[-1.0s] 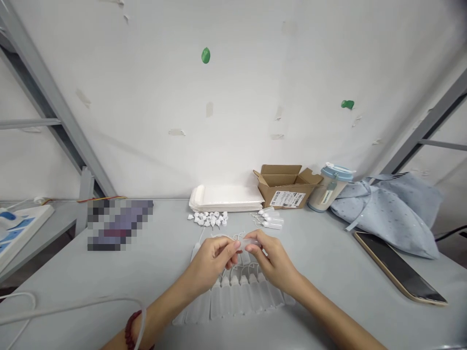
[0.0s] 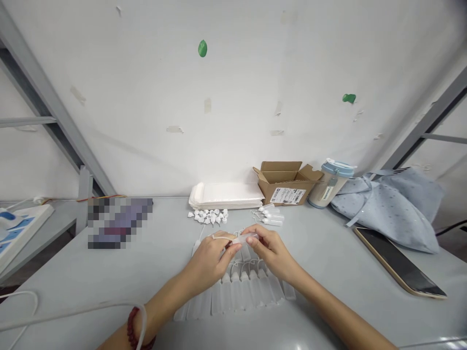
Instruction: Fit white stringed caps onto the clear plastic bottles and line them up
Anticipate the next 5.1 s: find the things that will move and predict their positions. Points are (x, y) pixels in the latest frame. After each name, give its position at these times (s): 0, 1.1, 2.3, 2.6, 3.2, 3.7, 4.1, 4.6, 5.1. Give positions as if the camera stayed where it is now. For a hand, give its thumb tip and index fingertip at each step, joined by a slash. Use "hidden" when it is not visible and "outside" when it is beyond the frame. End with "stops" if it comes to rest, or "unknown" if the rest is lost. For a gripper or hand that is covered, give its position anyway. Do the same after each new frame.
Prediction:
clear plastic bottle with white cap: (247, 238) (271, 209) stops
white bottle cap: hidden (191, 215) (207, 217) (214, 217) (230, 229) (235, 233) (236, 235) (236, 240) (239, 245)
left hand: (238, 242)/(235, 259) (193, 218)/(194, 216) (209, 217)/(206, 210) (215, 219)/(215, 212) (229, 227)/(235, 223) (234, 232)/(238, 226) (236, 235)/(242, 235) (238, 241)/(239, 239) (244, 246)/(241, 247)
right hand: (246, 237)/(242, 240) (278, 210)/(271, 204) (248, 251)/(242, 254) (247, 249)/(244, 255) (242, 252)/(235, 251) (242, 260)/(236, 263) (245, 261)/(239, 266) (250, 247)/(249, 252) (252, 239)/(252, 245)

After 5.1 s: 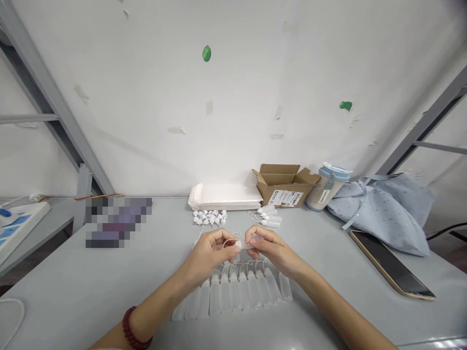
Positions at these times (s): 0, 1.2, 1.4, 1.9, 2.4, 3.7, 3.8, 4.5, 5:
clear plastic bottle with string: (248, 246) (248, 247) (250, 244) (250, 242) (250, 239) (250, 242) (250, 242) (250, 245) (276, 209)
white bottle cap: (238, 245) (239, 247) (239, 245) (238, 245) (238, 240) (240, 245) (239, 244) (240, 247) (268, 208)
left hand: (242, 246)/(240, 247) (242, 244)/(237, 263) (243, 246)/(240, 253) (239, 249)/(240, 252) (237, 237)/(238, 250) (241, 244)/(242, 257) (241, 242)/(241, 264) (238, 250)/(236, 257) (211, 219)/(223, 218)
right hand: (251, 240)/(250, 245) (248, 238)/(244, 246) (247, 240)/(237, 244) (247, 237)/(236, 243) (246, 236)/(242, 238) (249, 233)/(247, 245) (248, 234)/(246, 245) (248, 233)/(251, 246) (274, 207)/(272, 206)

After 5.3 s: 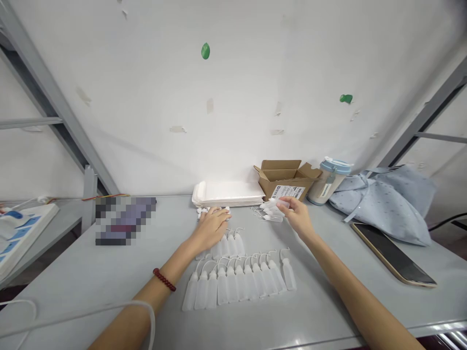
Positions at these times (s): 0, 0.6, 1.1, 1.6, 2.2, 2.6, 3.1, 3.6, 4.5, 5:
clear plastic bottle with string: (240, 245) (240, 245) (240, 245) (240, 245) (245, 242) (247, 235) (243, 237) (247, 237) (253, 239) (254, 239)
white bottle cap: hidden hidden hidden hidden (228, 213) (233, 225) (235, 225) (239, 229) (241, 232) (241, 233)
left hand: (224, 221)/(233, 218) (227, 220)/(232, 226) (228, 221)/(231, 229) (230, 220)/(232, 227) (228, 214)/(235, 213) (232, 224)/(237, 223) (237, 226)/(235, 220) (240, 230)/(236, 218) (244, 234)/(241, 223) (244, 235)/(242, 221)
right hand: (278, 204)/(278, 202) (273, 210)/(271, 207) (274, 208)/(271, 205) (247, 236)/(239, 235) (244, 243)/(239, 252) (246, 237)/(241, 242) (253, 251)/(246, 255) (255, 240)/(254, 246) (254, 233)/(255, 236) (254, 233)/(255, 236)

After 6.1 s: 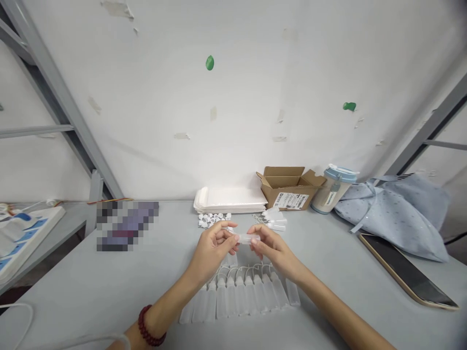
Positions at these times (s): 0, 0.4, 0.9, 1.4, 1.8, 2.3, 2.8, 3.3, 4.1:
clear plastic bottle with string: (249, 239) (247, 240) (249, 234) (249, 237) (250, 241) (250, 240) (251, 243) (252, 244) (259, 227)
white bottle cap: (238, 238) (237, 239) (240, 234) (240, 237) (241, 241) (241, 241) (243, 244) (244, 245) (252, 227)
left hand: (242, 235)/(239, 228) (242, 239)/(240, 233) (235, 231)/(232, 238) (241, 231)/(241, 249) (244, 237)/(239, 259) (245, 243)/(245, 252) (244, 241)/(240, 259) (247, 246)/(244, 259) (236, 235)/(239, 239)
right hand: (252, 239)/(248, 237) (253, 235)/(250, 247) (257, 230)/(250, 238) (257, 232)/(249, 239) (254, 238)/(248, 241) (255, 235)/(250, 243) (251, 239)/(249, 246) (255, 232)/(255, 248) (264, 222)/(262, 234)

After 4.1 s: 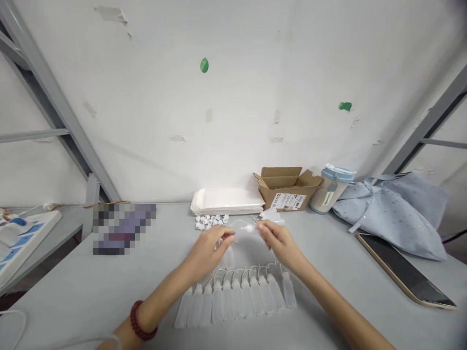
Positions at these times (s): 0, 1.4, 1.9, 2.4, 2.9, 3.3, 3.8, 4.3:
clear plastic bottle with string: (255, 228) (278, 224) (276, 227) (278, 229) stops
clear plastic bottle with string: (229, 258) (229, 258) (229, 258) (229, 258) (229, 258) (231, 257) (240, 252) (240, 248)
white bottle cap: (248, 228) (268, 222) (267, 229) stops
white bottle cap: hidden (219, 234) (218, 232) (217, 231) (219, 232) (220, 231) (221, 233) (232, 239)
left hand: (232, 237)/(236, 241) (221, 233)/(222, 234) (219, 233)/(221, 234) (218, 232)/(220, 233) (220, 233)/(222, 233) (220, 234)/(223, 233) (222, 235)/(224, 234) (232, 237)/(237, 237)
right hand: (260, 224)/(258, 236) (275, 223)/(272, 221) (272, 228)/(270, 225) (280, 233)/(274, 231) (250, 246)/(242, 244) (243, 258)/(229, 259) (243, 253)/(238, 262) (247, 258)/(243, 258)

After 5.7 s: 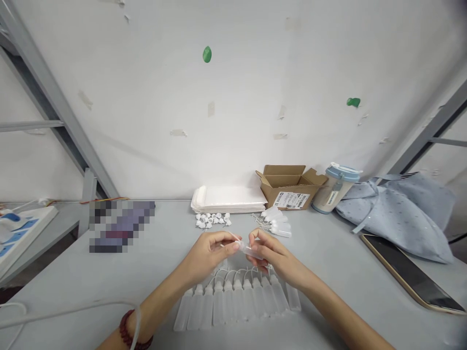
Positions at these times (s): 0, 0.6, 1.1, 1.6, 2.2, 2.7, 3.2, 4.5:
clear plastic bottle with string: (253, 252) (254, 252) (252, 253) (251, 253) (250, 243) stops
left hand: (240, 244)/(241, 253) (241, 251)/(245, 249) (242, 246)/(236, 266) (243, 248)/(239, 267) (240, 240)/(235, 261) (240, 247)/(242, 250) (238, 240)/(235, 262) (240, 244)/(226, 267)

